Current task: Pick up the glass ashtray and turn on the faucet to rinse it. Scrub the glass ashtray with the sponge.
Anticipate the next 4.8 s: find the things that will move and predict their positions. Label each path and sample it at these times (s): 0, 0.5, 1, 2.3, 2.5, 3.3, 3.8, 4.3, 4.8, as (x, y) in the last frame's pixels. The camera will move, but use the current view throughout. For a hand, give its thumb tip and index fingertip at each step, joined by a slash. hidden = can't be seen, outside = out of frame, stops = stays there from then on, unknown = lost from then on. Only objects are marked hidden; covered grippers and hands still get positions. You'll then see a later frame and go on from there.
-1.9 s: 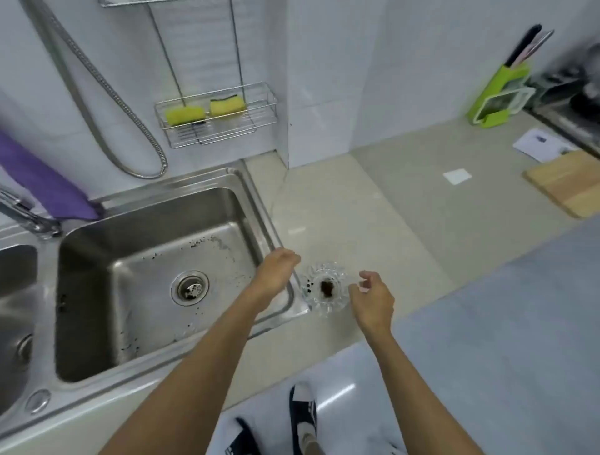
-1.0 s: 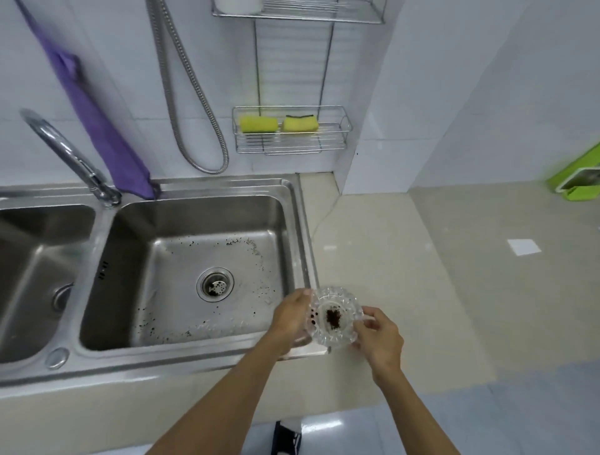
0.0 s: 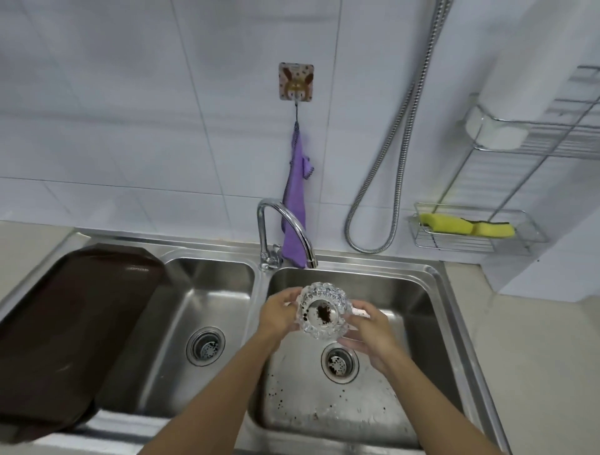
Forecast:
glass ashtray: (323, 311) (311, 297) (311, 293) (314, 291) (316, 288) (314, 290) (312, 293) (313, 287) (304, 285)
yellow and green sponge: (446, 223) (446, 223) (446, 223) (446, 223) (446, 223) (430, 215) (371, 270) (331, 299) (318, 298)
left hand: (301, 302)/(309, 292) (278, 256)/(286, 247) (270, 264)/(282, 250) (296, 282)/(302, 283) (298, 281)/(303, 281) (297, 280)/(303, 282) (298, 278)/(302, 282) (306, 279)/(309, 274) (292, 280)/(299, 275)
right hand: (343, 317)/(343, 307) (330, 302)/(330, 290) (330, 298)/(330, 287) (333, 295)/(333, 282) (339, 283)/(338, 278) (433, 222)/(437, 213) (371, 269)/(375, 260) (324, 303)/(335, 282) (323, 309)/(312, 303)

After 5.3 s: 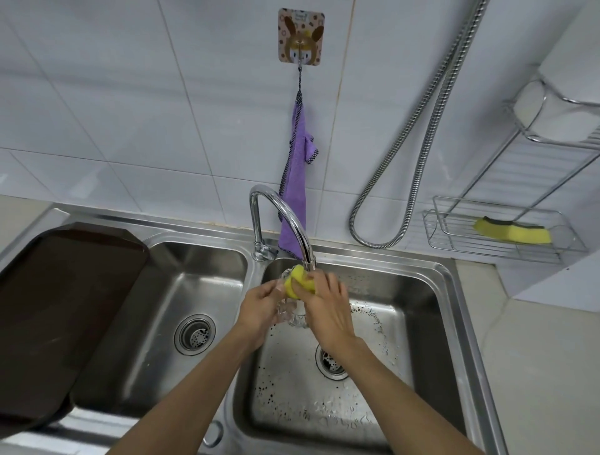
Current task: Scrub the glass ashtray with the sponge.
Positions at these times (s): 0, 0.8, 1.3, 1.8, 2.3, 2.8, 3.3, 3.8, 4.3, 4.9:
glass ashtray: (294, 301) (297, 301) (299, 295) (295, 290) (297, 297) (299, 294) (302, 293) (299, 301) (305, 298) (306, 290)
yellow and green sponge: (299, 282) (303, 281) (292, 300) (309, 296) (303, 278) (296, 296) (304, 305) (306, 279) (299, 298) (303, 304)
left hand: (285, 285)/(293, 283) (285, 287)/(295, 284) (283, 288)/(294, 289) (284, 277)/(290, 267) (288, 285)/(298, 283) (286, 285)/(295, 283) (288, 285)/(296, 283) (291, 288)/(301, 287) (290, 290)/(299, 287) (291, 282)/(301, 281)
right hand: (305, 313)/(292, 285) (309, 304)/(302, 280) (298, 309)/(284, 300) (318, 310)/(306, 298) (310, 296)/(303, 276) (301, 309)/(292, 293) (306, 310)/(301, 306) (310, 291)/(307, 281) (297, 304)/(291, 297) (306, 308)/(297, 307)

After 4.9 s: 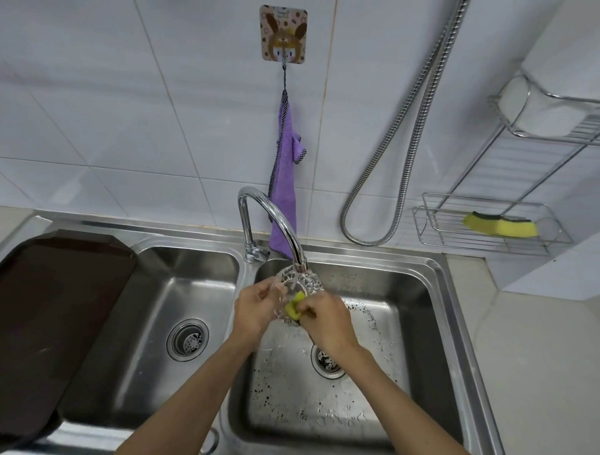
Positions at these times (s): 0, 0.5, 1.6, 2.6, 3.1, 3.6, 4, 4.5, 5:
glass ashtray: (298, 292) (293, 289) (289, 297) (292, 300) (285, 297) (283, 299) (282, 293) (294, 301) (292, 304)
yellow and green sponge: (296, 306) (304, 296) (287, 274) (297, 271) (296, 288) (314, 311) (308, 305) (293, 281) (294, 277)
left hand: (283, 284)/(293, 283) (293, 273)/(293, 286) (293, 303)/(290, 300) (277, 282)/(287, 286) (273, 283)/(281, 286) (264, 286)/(270, 289) (270, 279)/(273, 283) (283, 280)/(289, 284) (287, 290)/(293, 288)
right hand: (299, 310)/(290, 309) (296, 313)/(302, 299) (300, 284)/(290, 272) (301, 275)/(295, 271) (294, 295)/(291, 281) (314, 305)/(313, 296) (308, 319)/(305, 307) (295, 286)/(288, 275) (296, 273)/(294, 272)

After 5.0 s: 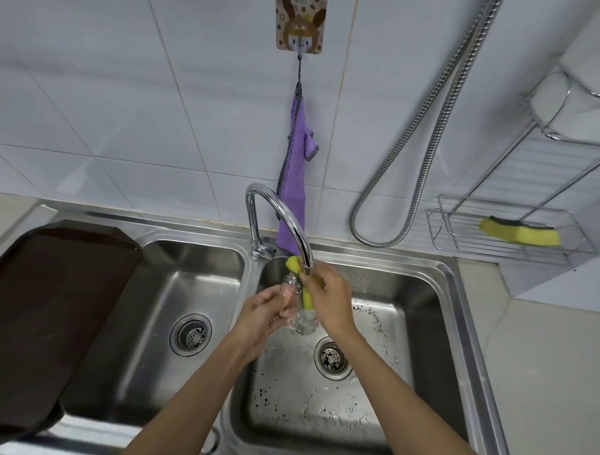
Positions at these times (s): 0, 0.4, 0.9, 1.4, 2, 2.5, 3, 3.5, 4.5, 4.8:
glass ashtray: (298, 306) (291, 309) (292, 294) (289, 295) (315, 294) (308, 290) (296, 290) (293, 296) (292, 293) (289, 301)
yellow and green sponge: (301, 279) (289, 275) (309, 293) (310, 288) (320, 314) (323, 325) (333, 292) (299, 307) (306, 323) (285, 297)
left hand: (293, 291)/(299, 290) (294, 307)/(296, 299) (275, 284)/(287, 286) (273, 285)/(284, 285) (307, 311)/(315, 300) (299, 304)/(297, 276) (288, 292)/(289, 279) (281, 291)/(286, 279) (285, 293)/(283, 271) (278, 295)/(289, 291)
right hand: (304, 275)/(302, 273) (300, 277)/(285, 276) (310, 308)/(304, 294) (311, 303)/(305, 288) (309, 269)/(299, 289) (308, 304)/(308, 303) (311, 291)/(333, 289) (310, 319)/(296, 310) (303, 320)/(302, 316) (293, 303)/(289, 296)

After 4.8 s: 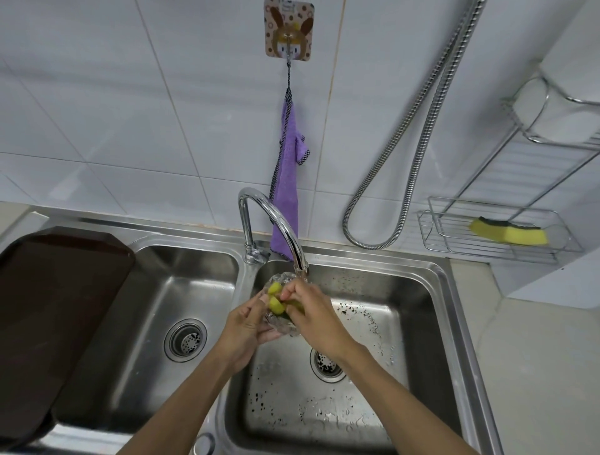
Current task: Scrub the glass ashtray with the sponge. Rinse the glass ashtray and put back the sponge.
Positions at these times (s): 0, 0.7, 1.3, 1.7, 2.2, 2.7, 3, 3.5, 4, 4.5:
glass ashtray: (282, 304) (288, 294) (290, 302) (287, 294) (288, 294) (291, 298) (291, 299) (301, 306) (296, 312) (300, 311)
yellow and green sponge: (278, 300) (292, 313) (299, 283) (311, 306) (360, 277) (422, 241) (440, 217) (462, 227) stops
left hand: (271, 298)/(283, 294) (276, 295)/(280, 281) (285, 299)/(288, 286) (283, 294)/(280, 275) (280, 293)/(277, 275) (277, 293)/(282, 286) (276, 293)/(279, 288) (279, 289)/(291, 280) (263, 257)/(272, 258) (282, 256)/(285, 250)
right hand: (287, 306)/(282, 299) (292, 314)/(291, 310) (302, 287)/(304, 273) (301, 295)/(310, 298) (332, 299)/(335, 324) (414, 246)/(429, 248) (451, 208)/(464, 211) (317, 297)/(313, 294) (313, 307)/(312, 310) (317, 308)/(314, 301)

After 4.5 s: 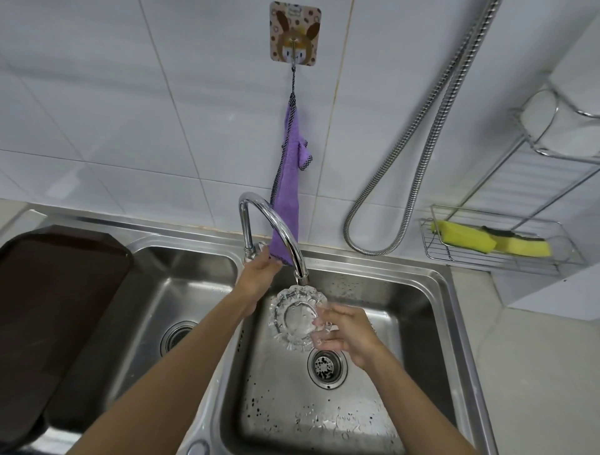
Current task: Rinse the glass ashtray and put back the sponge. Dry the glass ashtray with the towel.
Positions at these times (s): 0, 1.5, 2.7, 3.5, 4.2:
glass ashtray: (299, 318) (319, 331) (291, 329) (312, 317) (301, 306)
purple towel: (289, 181) (289, 181) (290, 186) (352, 303) (328, 264)
left hand: (282, 261)/(285, 255) (292, 337)/(300, 325) (281, 343)/(281, 325) (315, 321)/(325, 298) (305, 301)/(322, 289)
right hand: (316, 315)/(314, 308) (344, 335)/(342, 326) (304, 263)/(298, 249) (338, 372)/(335, 333) (323, 354)/(314, 287)

